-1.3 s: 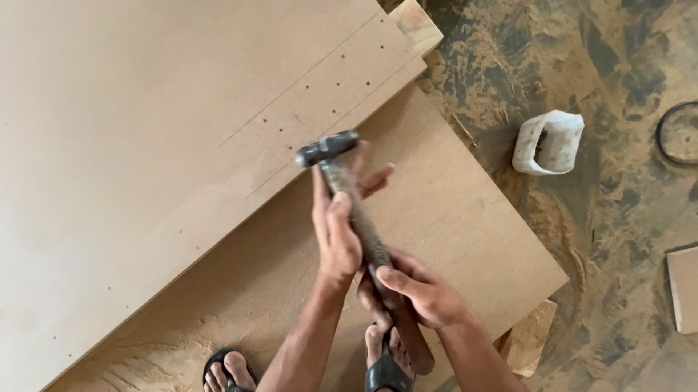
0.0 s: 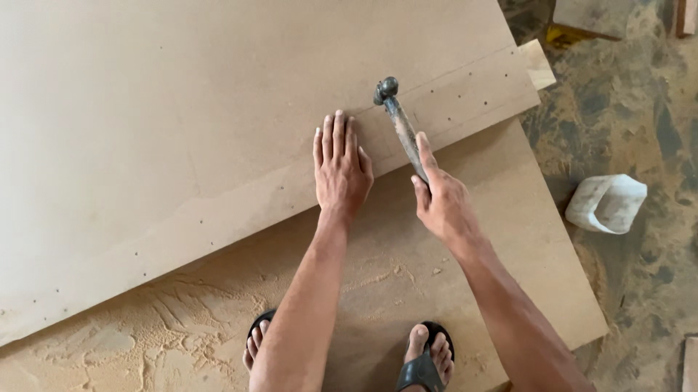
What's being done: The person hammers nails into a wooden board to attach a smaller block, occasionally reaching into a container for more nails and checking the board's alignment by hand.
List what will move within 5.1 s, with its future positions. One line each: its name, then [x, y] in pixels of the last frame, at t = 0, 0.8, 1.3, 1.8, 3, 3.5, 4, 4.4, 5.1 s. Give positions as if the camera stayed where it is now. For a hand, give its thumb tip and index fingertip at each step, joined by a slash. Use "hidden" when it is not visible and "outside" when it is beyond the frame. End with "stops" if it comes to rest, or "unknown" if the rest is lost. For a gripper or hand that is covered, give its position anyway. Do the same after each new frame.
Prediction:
ball-peen hammer with wooden handle: [414, 156] [465, 206] [498, 254] [502, 266] [465, 214] stops
left hand: [360, 147]/[348, 115] [357, 150]/[347, 118] [374, 180]/[362, 130] [379, 178]/[358, 129] [460, 125]/[464, 78] [463, 126]/[459, 118] [460, 137]/[453, 116] [437, 155]/[428, 113] [414, 168]/[402, 133]
right hand: [416, 178]/[431, 132] [446, 212]/[468, 171] [471, 245]/[496, 216] [466, 252]/[495, 224] [480, 180]/[475, 191] [475, 185]/[470, 195] [479, 202]/[473, 210] [462, 219]/[460, 226] [449, 235]/[445, 239]

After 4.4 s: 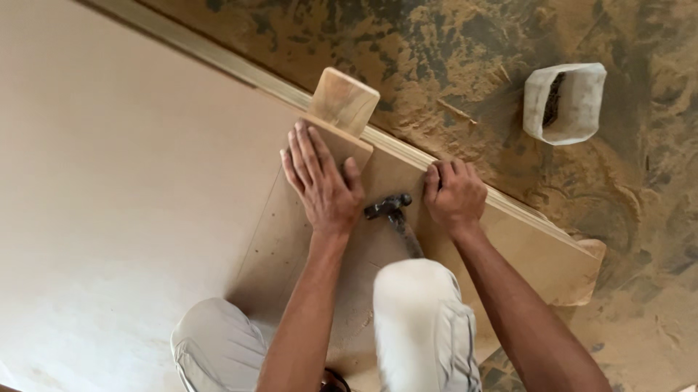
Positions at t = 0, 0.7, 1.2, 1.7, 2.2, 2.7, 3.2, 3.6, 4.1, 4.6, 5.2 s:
left hand: [352, 156]/[311, 126] [340, 186]/[305, 162] [334, 197]/[299, 175] [345, 225]/[310, 203] [341, 222]/[309, 196] [333, 214]/[310, 184] [337, 164]/[326, 140] [339, 176]/[322, 164] [333, 182]/[339, 164] [307, 190]/[321, 168] [320, 204]/[332, 185]
right hand: [431, 167]/[436, 167] [429, 186]/[430, 185] [419, 193]/[421, 192] [430, 223]/[431, 222] [426, 223]/[426, 222] [434, 213]/[438, 217] [438, 222]/[441, 223] [445, 233]/[446, 233] [438, 233]/[442, 229] [431, 235]/[434, 232] [433, 233]/[435, 231]

